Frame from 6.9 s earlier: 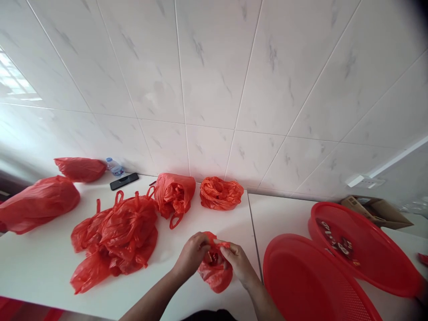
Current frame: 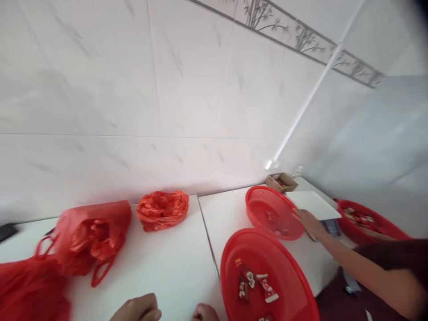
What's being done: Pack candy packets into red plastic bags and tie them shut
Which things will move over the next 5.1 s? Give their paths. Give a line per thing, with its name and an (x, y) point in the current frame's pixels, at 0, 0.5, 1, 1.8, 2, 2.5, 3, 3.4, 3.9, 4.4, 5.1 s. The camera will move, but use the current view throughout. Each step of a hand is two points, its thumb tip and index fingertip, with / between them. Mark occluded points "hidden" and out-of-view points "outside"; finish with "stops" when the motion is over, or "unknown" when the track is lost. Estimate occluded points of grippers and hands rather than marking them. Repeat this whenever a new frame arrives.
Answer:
red plastic bag: hidden hidden hidden (150, 209) (156, 209) (168, 227) (164, 272) (174, 280) (182, 287) (189, 294) (181, 291)
red plastic bag: hidden hidden hidden hidden hidden (159, 235) (131, 267) (143, 273) (156, 253) (140, 244) (140, 244)

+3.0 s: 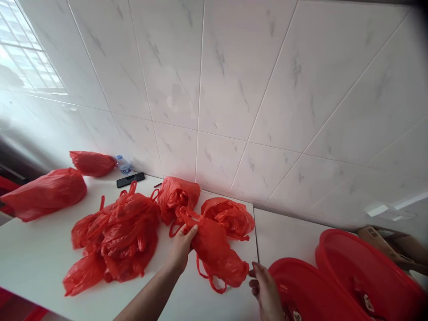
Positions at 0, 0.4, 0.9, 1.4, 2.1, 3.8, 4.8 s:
red plastic bag: (227, 263) (237, 278) (241, 290) (245, 301) (238, 292) (233, 283) (238, 268)
red plastic bag: (206, 241) (214, 252) (212, 237) (203, 224) stops
bunch of red and white candy packets: outside outside outside outside outside outside (254, 313)
left hand: (199, 225)/(200, 227) (225, 303)/(227, 295) (213, 255)/(220, 237) (218, 255)/(221, 249) (216, 295)/(225, 281) (231, 271)/(228, 256) (233, 278)/(234, 260)
right hand: (253, 264)/(252, 267) (236, 273)/(231, 279) unknown

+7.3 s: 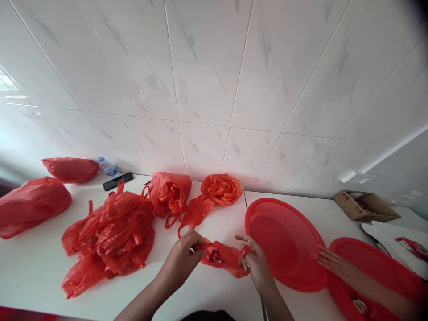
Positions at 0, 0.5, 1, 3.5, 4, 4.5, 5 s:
red plastic bag: (223, 259) (221, 281) (220, 279) (109, 218) hidden hidden hidden
red plastic bag: (196, 213) (196, 213) (196, 213) (196, 213) (195, 214) (208, 245) (227, 252)
bunch of red and white candy packets: (215, 256) (216, 279) hidden hidden hidden hidden hidden
left hand: (203, 251)/(203, 254) (216, 265)/(222, 260) (214, 248)/(213, 253) (131, 232)/(127, 216) (182, 241)/(187, 226) (219, 272)/(222, 270) (204, 237)/(203, 234)
right hand: (239, 251)/(235, 238) (217, 258)/(220, 259) (225, 261)/(216, 246) unknown

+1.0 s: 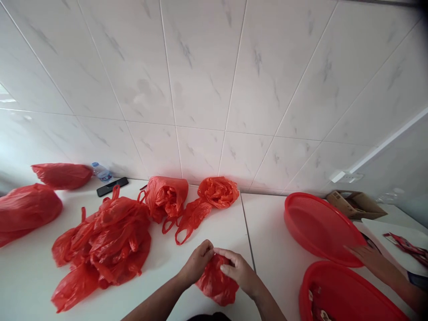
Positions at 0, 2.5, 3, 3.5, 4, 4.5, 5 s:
red plastic bag: (218, 281) (104, 224) hidden hidden hidden hidden hidden
red plastic bag: (193, 218) (193, 218) (192, 218) (206, 248) (224, 254) (239, 218) (222, 238)
left hand: (212, 251)/(211, 255) (126, 238)/(122, 221) (179, 245)/(184, 230) (217, 275)/(220, 273) (202, 240)/(201, 237) (193, 227)/(198, 238) (202, 230)/(205, 235)

